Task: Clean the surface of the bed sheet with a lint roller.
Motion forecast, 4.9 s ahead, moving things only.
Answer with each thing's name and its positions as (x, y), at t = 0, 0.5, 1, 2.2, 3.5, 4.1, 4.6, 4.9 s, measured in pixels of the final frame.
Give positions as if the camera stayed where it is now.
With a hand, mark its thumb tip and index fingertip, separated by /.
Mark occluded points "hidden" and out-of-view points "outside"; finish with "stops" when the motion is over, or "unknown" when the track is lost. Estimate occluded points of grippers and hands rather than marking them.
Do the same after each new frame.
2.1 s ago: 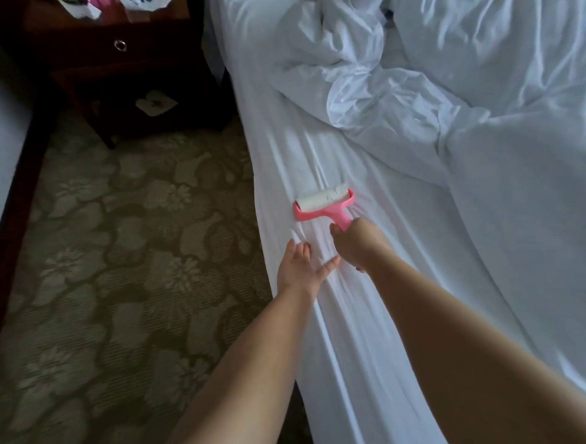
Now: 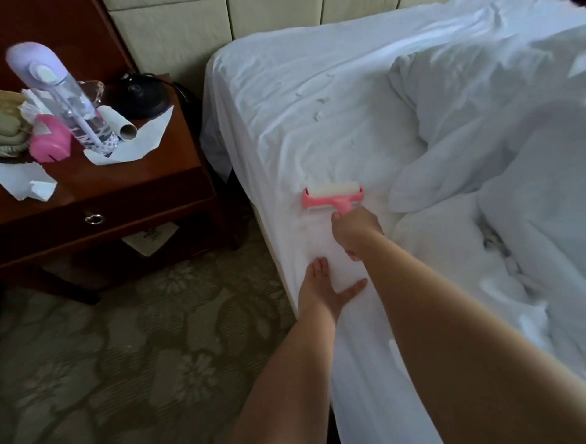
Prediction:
pink lint roller: (334, 198) (324, 128) (328, 105) (334, 87) (322, 81) (290, 63) (279, 34) (286, 48)
right hand: (336, 211)/(343, 226) (329, 139)/(326, 142) (334, 118)/(338, 134) (339, 96)/(344, 109) (335, 89)/(347, 95) (295, 68)/(300, 85) (287, 46)/(289, 46) (292, 60)/(297, 68)

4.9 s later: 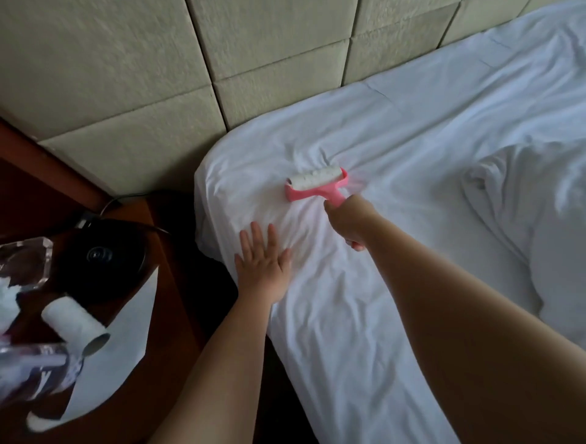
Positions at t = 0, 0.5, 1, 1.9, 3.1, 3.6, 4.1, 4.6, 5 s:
pink lint roller: (319, 185) (381, 296) (335, 204) (307, 135) (387, 211) (354, 124) (366, 145) (413, 266) (412, 259)
left hand: (286, 247)/(268, 223) (318, 312)/(301, 283) (290, 249)/(278, 224) (272, 179)/(261, 159) (329, 232)/(314, 208) (320, 164)/(312, 142) (317, 171)/(309, 151) (340, 270)/(329, 233) (348, 297)/(330, 221)
right hand: (329, 199)/(340, 219) (397, 312)/(413, 338) (346, 217)/(358, 235) (314, 146)/(321, 164) (401, 228)/(406, 240) (359, 137)/(364, 152) (374, 160)/(379, 176) (423, 294)/(428, 306) (421, 284)/(417, 285)

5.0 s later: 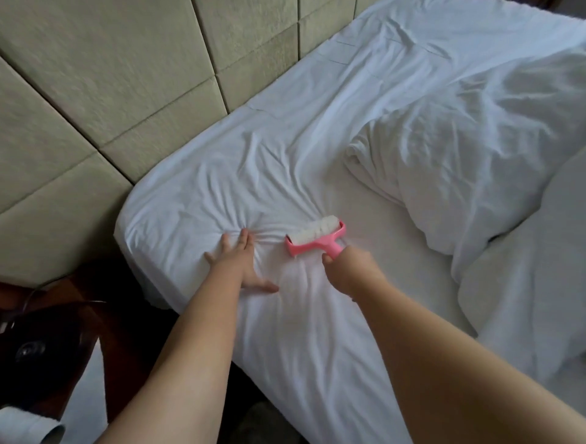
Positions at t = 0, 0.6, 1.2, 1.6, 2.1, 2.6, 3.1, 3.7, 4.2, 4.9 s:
pink lint roller: (317, 237) (276, 123) (269, 93) (282, 84) (280, 78) (294, 79) (278, 73) (292, 80) (332, 120) (369, 105)
left hand: (280, 289)/(248, 232) (262, 190)/(239, 145) (267, 167)/(245, 127) (280, 146)/(249, 117) (286, 139)/(256, 107) (292, 135)/(255, 109) (292, 137)/(258, 108) (298, 139)/(261, 111) (314, 189)/(288, 142) (316, 176)/(301, 132)
right hand: (328, 255)/(331, 257) (279, 132)/(281, 144) (271, 100)/(282, 112) (286, 89)/(298, 102) (290, 84)/(303, 94) (306, 84)/(319, 85) (290, 80)/(302, 85) (305, 89)/(317, 93) (340, 127)/(354, 137) (366, 113)/(368, 129)

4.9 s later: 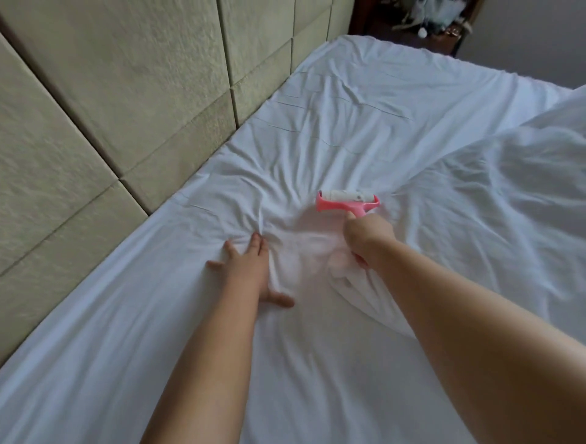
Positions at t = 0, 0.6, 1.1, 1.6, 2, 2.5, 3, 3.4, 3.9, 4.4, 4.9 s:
pink lint roller: (349, 202) (344, 169) (342, 139) (342, 150) (329, 191) (325, 276) (337, 383) (339, 390) (284, 286) (249, 229) (295, 308)
left hand: (295, 303)/(261, 234) (307, 246)/(278, 190) (295, 199)/(284, 183) (291, 198)/(285, 178) (260, 239)/(267, 223) (228, 320)/(232, 290) (236, 403)/(239, 359) outside/(244, 362) (259, 386)/(217, 302) (240, 328)/(206, 252) (253, 384)/(210, 301)
right hand: (348, 214)/(352, 230) (347, 185)/(349, 192) (345, 154)/(346, 161) (346, 171)/(346, 172) (340, 202)/(350, 215) (341, 289)/(349, 289) (355, 386)/(389, 426) (365, 395)/(388, 423) (300, 303)/(307, 302) (264, 242)/(275, 251) (309, 321)/(323, 336)

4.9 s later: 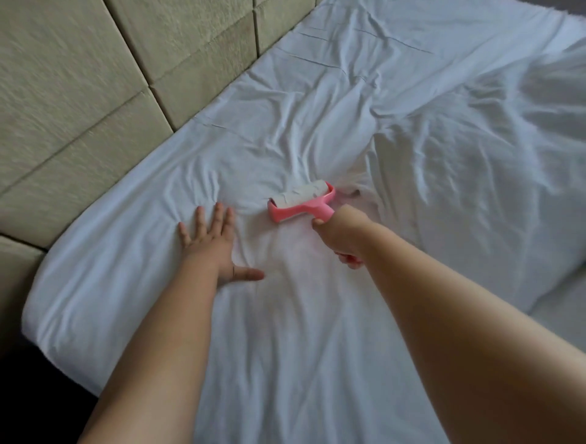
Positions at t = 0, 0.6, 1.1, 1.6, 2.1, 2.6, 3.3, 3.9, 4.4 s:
pink lint roller: (304, 202) (378, 318) (344, 261) (313, 209) (324, 225) (413, 363) (353, 294) (332, 258) outside
left hand: (263, 274)/(228, 206) (329, 390)/(268, 298) (325, 360)/(270, 277) (312, 290)/(263, 219) (309, 289)/(254, 225) (348, 434)/(278, 338) (322, 387)/(267, 294) (307, 331)/(263, 263) (322, 438)/(296, 393)
right hand: (316, 217)/(327, 224) (394, 330)/(420, 342) (356, 276)/(382, 286) (327, 227)/(342, 239) (336, 243)/(347, 250) (443, 384)/(452, 382) (370, 311)/(394, 336) (348, 278)/(367, 301) outside

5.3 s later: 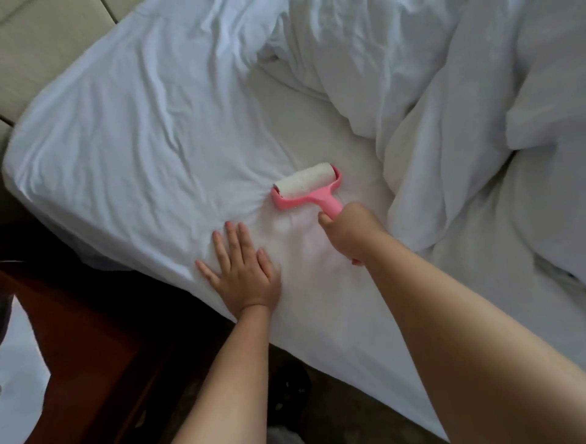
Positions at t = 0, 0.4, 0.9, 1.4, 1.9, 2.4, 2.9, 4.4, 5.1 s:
pink lint roller: (309, 189) (318, 202) (406, 342) (352, 320) (278, 227) (323, 283) (412, 384) outside outside
left hand: (261, 251)/(243, 229) (257, 240)/(238, 217) (288, 336)/(281, 297) (244, 317)/(252, 281) (215, 243)/(217, 206) (229, 293)/(242, 248) (294, 372)/(307, 320) outside/(470, 390) outside
right hand: (323, 211)/(330, 222) (330, 224)/(344, 239) (425, 374)/(430, 370) (373, 349)/(389, 357) (301, 251)/(315, 272) (343, 308)/(360, 323) (438, 415)/(457, 423) outside outside

